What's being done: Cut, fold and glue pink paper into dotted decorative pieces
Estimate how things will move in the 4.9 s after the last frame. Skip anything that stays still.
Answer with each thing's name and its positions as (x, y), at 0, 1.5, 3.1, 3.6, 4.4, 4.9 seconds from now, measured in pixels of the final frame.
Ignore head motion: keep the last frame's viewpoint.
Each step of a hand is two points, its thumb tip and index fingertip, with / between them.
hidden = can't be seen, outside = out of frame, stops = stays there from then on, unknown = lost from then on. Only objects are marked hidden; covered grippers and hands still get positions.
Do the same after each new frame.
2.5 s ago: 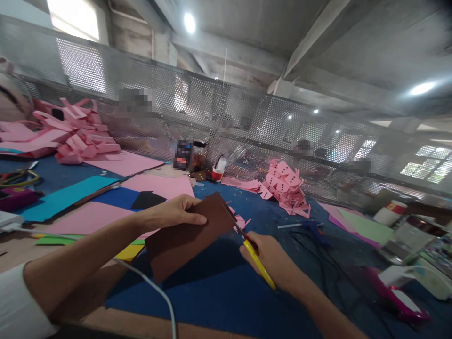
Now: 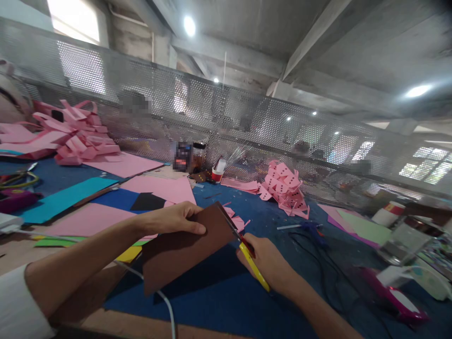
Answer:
yellow and red scissors: (244, 245) (244, 245) (251, 231) (247, 233) (244, 237) (258, 222)
brown paper sheet: (189, 248) (189, 249) (152, 205) stops
left hand: (208, 233)/(209, 235) (207, 233)/(207, 236) (216, 233)/(213, 238) (215, 237)/(210, 241) (218, 233)/(215, 239) (226, 239)/(220, 241)
right hand: (240, 250)/(242, 253) (242, 252)/(243, 256) (249, 232)/(253, 239) (247, 236)/(250, 241) (242, 240)/(245, 244) (247, 225)/(246, 237)

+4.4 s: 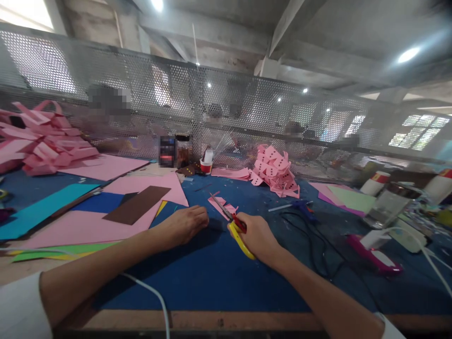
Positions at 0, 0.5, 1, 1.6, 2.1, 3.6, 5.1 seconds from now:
yellow and red scissors: (234, 224) (244, 209) (236, 219) (237, 219) (234, 224) (233, 229) (234, 228)
narrow brown paper strip: hidden (215, 230) (215, 231) (198, 226) (189, 216) (189, 220) (189, 220)
left hand: (207, 224)/(205, 230) (213, 229)/(207, 232) (219, 234)/(219, 232) (212, 218)/(210, 222) (203, 201)/(203, 202) (206, 207)/(205, 209) (206, 207)/(203, 210)
right hand: (232, 228)/(235, 230) (232, 213)/(233, 225) (222, 225)/(227, 228) (229, 224)/(231, 228) (233, 228)/(238, 224) stops

